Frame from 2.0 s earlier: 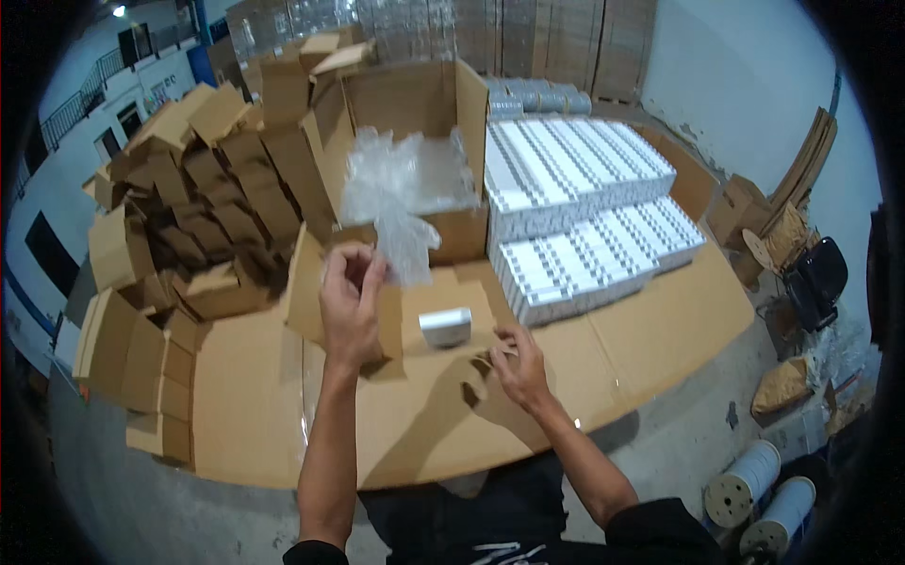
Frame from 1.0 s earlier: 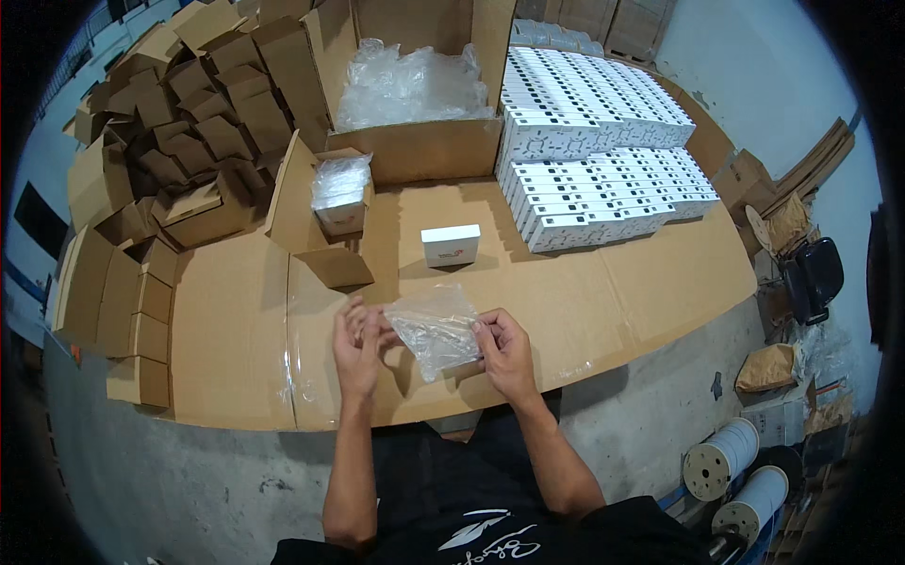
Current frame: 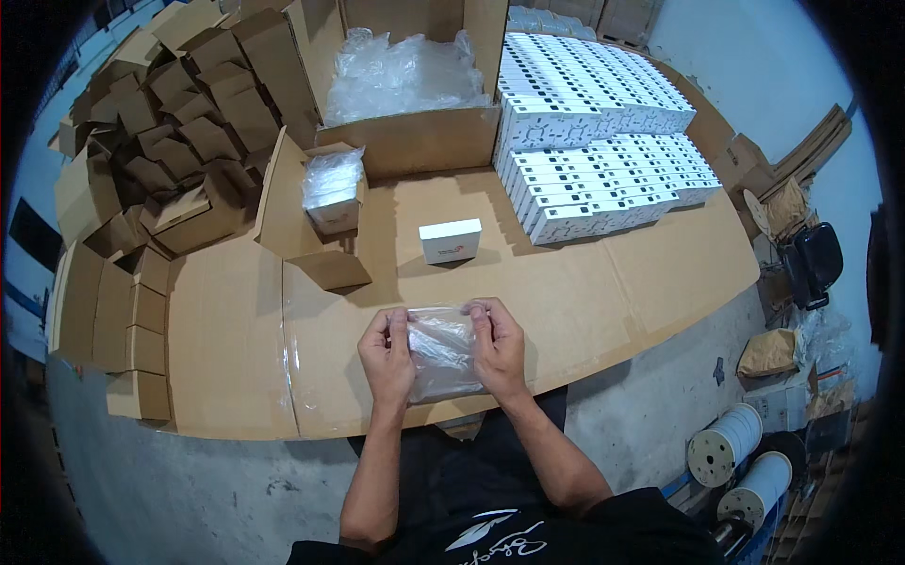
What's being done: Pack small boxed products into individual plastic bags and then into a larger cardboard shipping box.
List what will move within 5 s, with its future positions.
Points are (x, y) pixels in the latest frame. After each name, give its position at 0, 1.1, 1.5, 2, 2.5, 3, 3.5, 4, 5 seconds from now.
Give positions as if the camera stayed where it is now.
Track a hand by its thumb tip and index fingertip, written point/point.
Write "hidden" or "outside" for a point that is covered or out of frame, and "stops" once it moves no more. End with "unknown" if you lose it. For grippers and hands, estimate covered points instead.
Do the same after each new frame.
small white product box: (450, 242) (450, 242) (450, 242) (450, 242) (450, 242) (450, 242) (450, 245) (445, 228) (445, 288)
clear plastic bag: (440, 353) (448, 345) (447, 344) (453, 339) (453, 335) (445, 322) (443, 315) (443, 318) (447, 325)
left hand: (401, 313)/(411, 318) (465, 353)/(431, 325) (461, 347)/(427, 320) (469, 368)/(438, 324) (463, 369)/(452, 341) (452, 351)/(439, 332) (453, 348)/(433, 323) (450, 347)/(431, 316) (449, 338)/(428, 313)
right hand: (475, 305)/(466, 318) (467, 316)/(467, 303) (464, 336)/(459, 326) (457, 334)/(433, 315) (465, 337)/(425, 316) (481, 255)/(460, 203) (477, 249)/(459, 222) (482, 237)/(489, 223) (465, 267)/(468, 254)

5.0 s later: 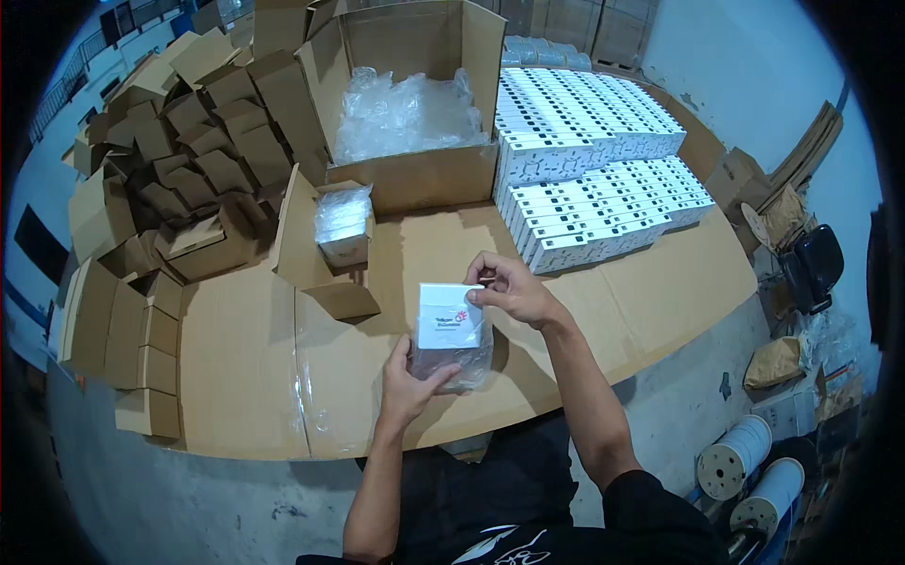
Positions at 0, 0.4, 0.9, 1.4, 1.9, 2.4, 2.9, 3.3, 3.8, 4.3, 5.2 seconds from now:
small white product box: (450, 316) (440, 315) (445, 338) (450, 333) (453, 343) (452, 342) (455, 343) (459, 341) (456, 337) (375, 216) (340, 249)
clear plastic bag: (452, 352) (449, 336) (445, 332) (451, 329) (454, 343) (452, 337) (455, 339) (459, 341) (456, 337) (374, 216) (340, 248)
left hand: (455, 363)/(434, 341) (429, 335)/(426, 325) (421, 321)/(423, 313) (411, 314)/(418, 302) (436, 344)/(438, 337) (427, 326)/(415, 336) (429, 324)/(408, 309) (447, 343)/(451, 328) (451, 340)/(445, 319) (441, 378)/(420, 345) (438, 376)/(425, 346)
right hand: (469, 297)/(471, 284) (468, 319)/(462, 312) (469, 310)/(454, 305) (478, 305)/(457, 301) (475, 343)/(467, 335) (470, 326)/(477, 325) (473, 346)/(466, 327) (471, 343)/(470, 324) (480, 334)/(471, 313) (422, 225)/(417, 211) (368, 247)/(359, 240)

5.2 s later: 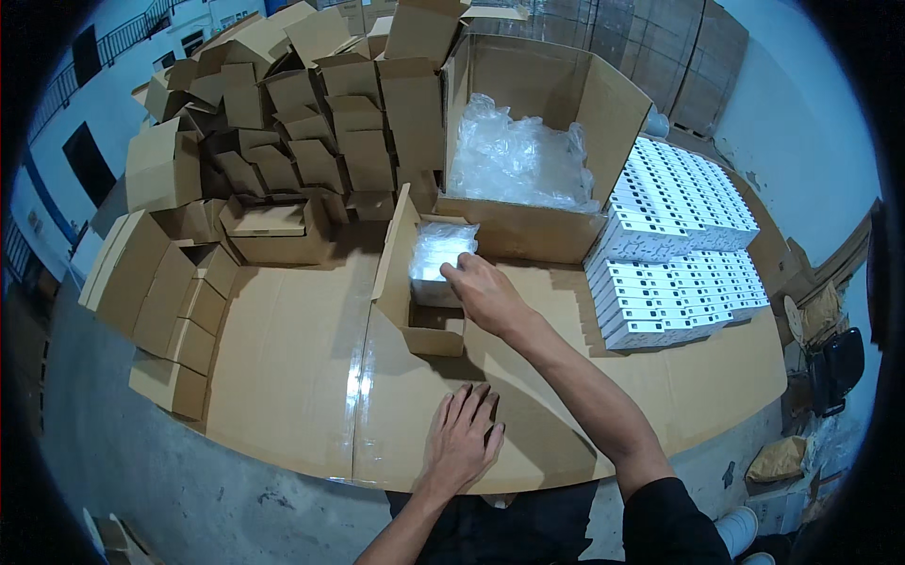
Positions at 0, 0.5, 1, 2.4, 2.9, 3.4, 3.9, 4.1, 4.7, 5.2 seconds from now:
small white product box: hidden hidden hidden (755, 325) (692, 350) (554, 350) (544, 339) stops
left hand: (499, 427)/(494, 396) (489, 425)/(487, 395) (477, 422)/(480, 396) (470, 417)/(457, 393) (525, 402)/(523, 376) (510, 350)/(515, 341) (510, 350)/(508, 323) (509, 353)/(508, 328) (517, 356)/(506, 322) (549, 193)/(538, 172)
right hand: (459, 286)/(453, 277) (451, 287)/(452, 273) (684, 278)/(692, 258) (757, 334)/(759, 324) (689, 362)/(698, 343) (560, 372)/(562, 352) (554, 351)/(565, 341) (553, 353)/(564, 343) (556, 367)/(570, 342) (557, 401)/(568, 371)

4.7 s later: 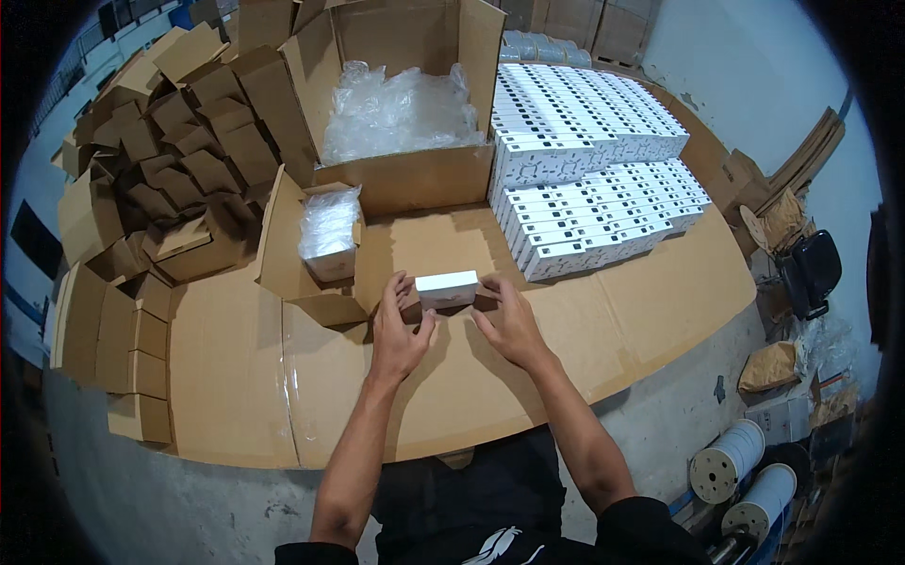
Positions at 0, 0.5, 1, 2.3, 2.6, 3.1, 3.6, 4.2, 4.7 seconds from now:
left hand: (428, 310)/(409, 278) (418, 137)/(404, 119) (356, 71)/(360, 61) (401, 368)/(411, 369) (397, 371)/(386, 356) (410, 339)/(407, 341) (392, 337)/(384, 338) (415, 349)/(422, 346) (404, 350)/(409, 349)
right hand: (477, 314)/(485, 285) (488, 349)/(493, 315) (484, 353)/(491, 317) (470, 346)/(468, 349) (479, 340)/(474, 350) (468, 342)/(469, 339) (484, 349)/(482, 331) (465, 343)/(459, 340) (457, 336)/(456, 326)

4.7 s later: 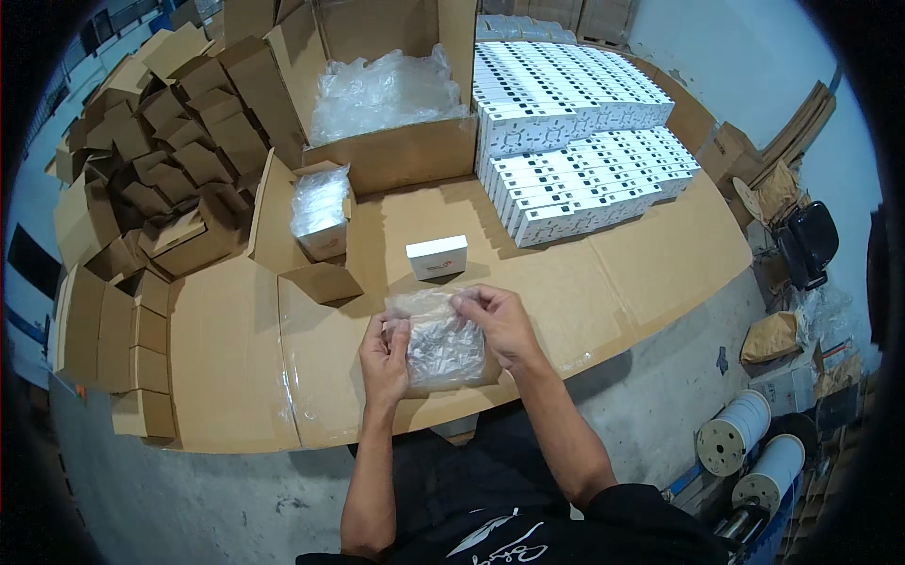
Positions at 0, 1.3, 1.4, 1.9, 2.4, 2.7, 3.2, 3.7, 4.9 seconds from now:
small white product box: (437, 257) (437, 257) (437, 257) (437, 257) (437, 257) (437, 257) (437, 257) (439, 259) (448, 273)
left hand: (400, 320)/(405, 319) (449, 354)/(424, 324) (448, 355)/(422, 322) (448, 349)/(422, 323) (445, 345)/(419, 326) (450, 352)/(415, 318) (451, 358)/(421, 322) (447, 352)/(417, 324) (446, 352)/(413, 323)
right hand: (452, 302)/(450, 293) (483, 283)/(476, 283) (486, 279)/(482, 267) (458, 309)/(459, 301) (447, 327)/(445, 301) (449, 340)/(424, 320) (461, 290)/(434, 262) (468, 263)/(453, 238) (480, 262)/(489, 253)

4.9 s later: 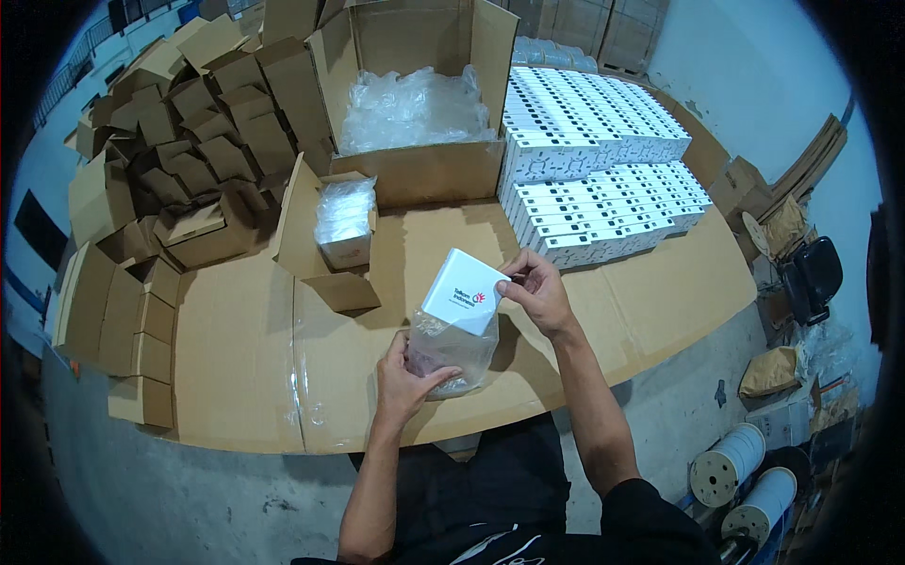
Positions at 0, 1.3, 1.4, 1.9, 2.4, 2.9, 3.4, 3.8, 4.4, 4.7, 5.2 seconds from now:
small white product box: (465, 292) (448, 320) (447, 315) (459, 347) (458, 328) (461, 332) (463, 332) (464, 332) (463, 332) (462, 330) (444, 253)
clear plastic bag: (452, 352) (445, 341) (445, 337) (456, 337) (458, 324) (462, 328) (464, 326) (462, 328) (464, 332) (463, 330) (441, 253)
left hand: (458, 369)/(427, 338) (432, 331)/(431, 327) (427, 325)/(428, 321) (427, 316)/(435, 316) (442, 327)/(445, 316) (442, 326)/(441, 327) (436, 311)/(425, 324) (437, 315)/(414, 290) (456, 339)/(456, 319) (455, 337)/(453, 320) (432, 371)/(412, 336)
right hand: (499, 284)/(507, 276) (481, 303)/(479, 293) (483, 318)/(476, 309) (478, 312)/(465, 314) (477, 327)/(469, 309) (478, 323)/(475, 320) (485, 311)/(494, 304) (479, 337)/(472, 321) (478, 337)/(477, 315) (484, 330)/(476, 312) (475, 265)/(474, 252)

